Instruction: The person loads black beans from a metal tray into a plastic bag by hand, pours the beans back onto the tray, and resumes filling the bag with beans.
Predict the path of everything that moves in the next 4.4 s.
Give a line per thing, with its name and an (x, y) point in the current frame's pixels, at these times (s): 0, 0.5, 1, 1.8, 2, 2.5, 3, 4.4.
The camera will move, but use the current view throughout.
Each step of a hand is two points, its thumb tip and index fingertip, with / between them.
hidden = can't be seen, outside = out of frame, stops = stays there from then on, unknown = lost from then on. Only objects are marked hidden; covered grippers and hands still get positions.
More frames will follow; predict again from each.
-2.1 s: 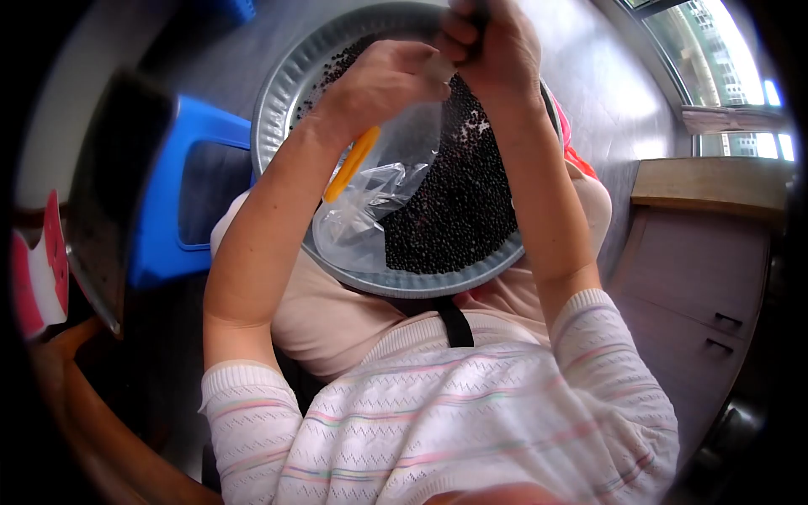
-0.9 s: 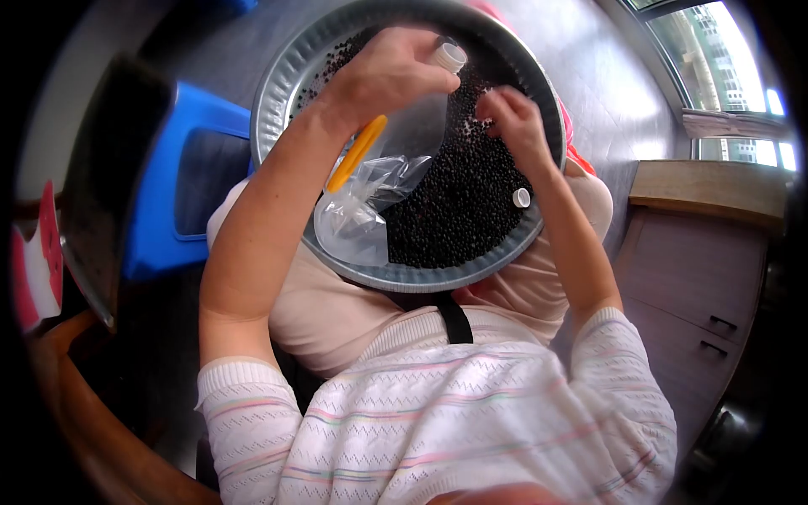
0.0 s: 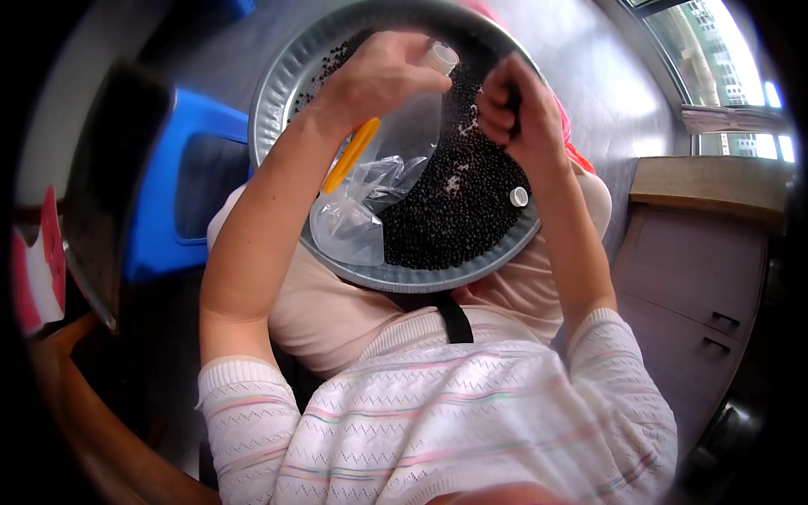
handful of black beans: (510, 109) (473, 25) (469, 35) (476, 87) (477, 96) (479, 114) (485, 28) hidden
right hand: (515, 59)/(501, 80) outside outside (443, 62)/(444, 53) (429, 71)/(425, 61) (476, 73)/(472, 95) outside (410, 217)/(412, 203)

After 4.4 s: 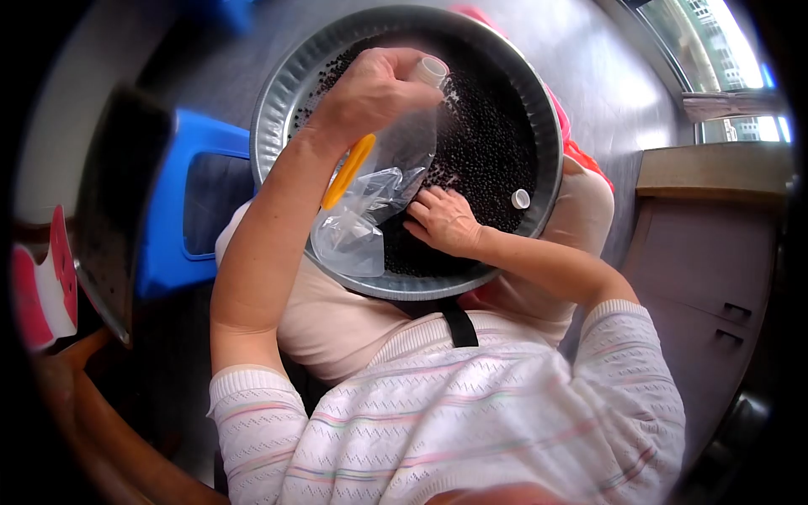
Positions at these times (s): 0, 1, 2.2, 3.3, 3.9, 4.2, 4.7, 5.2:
handful of black beans: hidden (460, 38) hidden (465, 35) (455, 46) (463, 82) (471, 131) (476, 169)
right hand: (412, 225)/(414, 211) outside/(461, 5) (395, 259)/(392, 246) outside/(465, 1) outside/(460, 10) (502, 20)/(479, 29) (441, 183)/(453, 176) (460, 128)/(463, 154)

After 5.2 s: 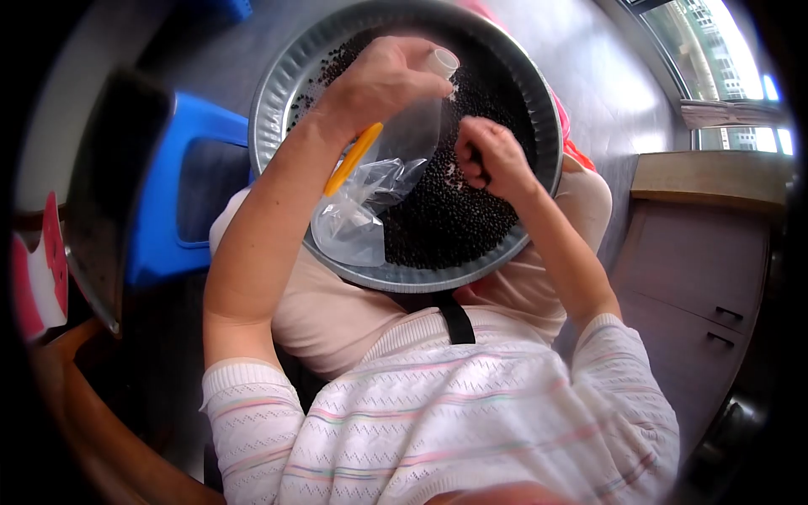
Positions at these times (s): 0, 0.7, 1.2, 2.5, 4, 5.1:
clear plastic spout bag with yellow handle: (383, 169) (383, 169) (384, 168) (379, 169) (383, 170) (397, 156)
handful of black beans: (478, 162) (471, 32) (469, 38) hidden (465, 41) hidden
left hand: (449, 88)/(457, 67) (447, 90)/(458, 70) (447, 91)/(460, 70) (445, 89)/(454, 79) (450, 93)/(460, 72) (408, 116)/(391, 98)
right hand: (465, 121)/(466, 146) outside outside/(479, 6) (446, 150)/(450, 169) outside/(474, 1) (463, 177)/(463, 175)

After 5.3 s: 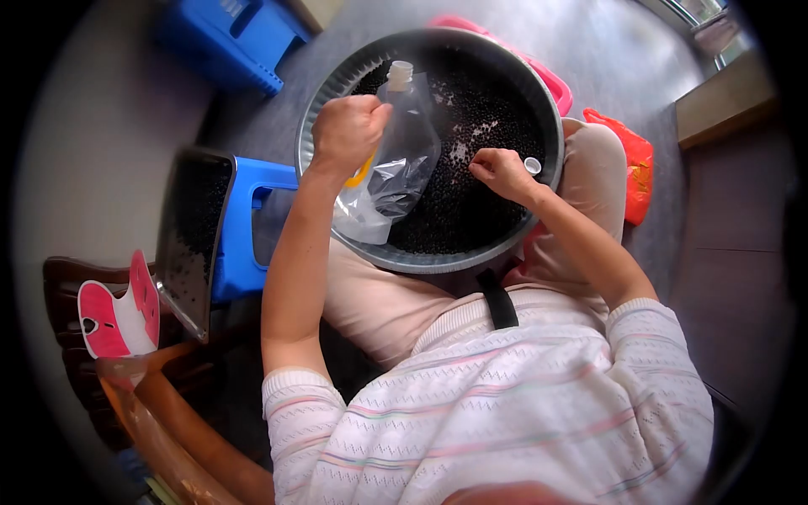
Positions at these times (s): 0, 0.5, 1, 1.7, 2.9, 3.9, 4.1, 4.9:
clear plastic spout bag with yellow handle: (390, 160) (396, 144) (376, 143) (380, 109) (378, 145) stops
left hand: (388, 111)/(376, 120) (383, 101)/(375, 104) (306, 139)/(309, 143) (314, 97)/(317, 100) (320, 133)/(317, 128) (483, 160)/(487, 131) (468, 90)/(453, 74) (485, 67)/(480, 66)
right hand: (471, 167)/(473, 166) (449, 101)/(445, 91) (409, 98)/(414, 98) (432, 52)/(432, 49) (448, 97)/(451, 93) (511, 124)/(513, 112) (511, 113)/(519, 109) (526, 106)/(531, 104)

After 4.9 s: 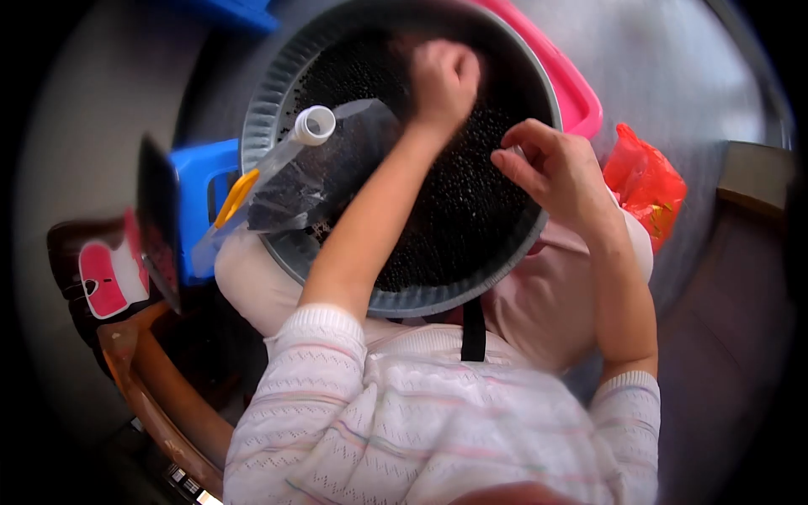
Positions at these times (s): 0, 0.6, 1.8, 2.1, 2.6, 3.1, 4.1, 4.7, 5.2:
clear plastic spout bag with yellow handle: (307, 173) (307, 173) (315, 179) (320, 186) (314, 194) (311, 194) (325, 176) (305, 180) (314, 184)
handful of black beans: hidden hidden hidden (385, 112) (256, 91) (257, 100) hidden hidden (353, 142)
left hand: (475, 59)/(470, 54) (489, 176)/(492, 160) (286, 146)/(292, 108) (284, 145)/(291, 111) (269, 156)/(282, 120) (268, 157)/(273, 123) (276, 133)/(270, 114) (243, 139)/(244, 137) (264, 140)/(265, 131)
right hand: (500, 159)/(515, 150) (488, 119)/(498, 105) (402, 136)/(414, 155) (385, 54)/(361, 76) (228, 27)/(233, 61) (230, 35)/(235, 67) (395, 173)/(401, 157) (390, 198)/(408, 205) (331, 86)/(330, 112)

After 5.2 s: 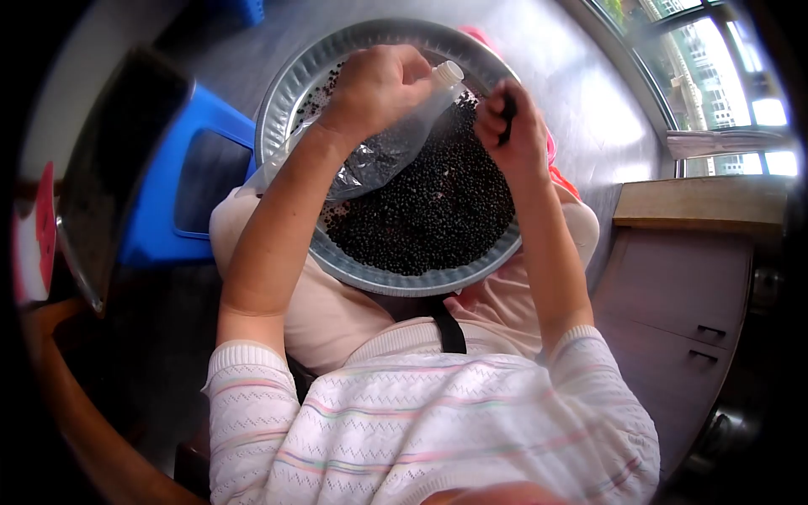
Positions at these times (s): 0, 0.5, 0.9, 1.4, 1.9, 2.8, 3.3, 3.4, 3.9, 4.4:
handful of black beans: (506, 116) (483, 49) (479, 53) (482, 44) (487, 45) (494, 46) (477, 60) (477, 61) (480, 56) hidden
right hand: (512, 79)/(500, 92) (503, 14)/(490, 22) (499, 16)/(486, 22) (500, 17)/(486, 31) (416, 220)/(415, 202) (515, 14)/(498, 32) (508, 23)/(490, 36) (507, 23)/(491, 36) (496, 30)/(477, 49) (465, 207)/(472, 196)

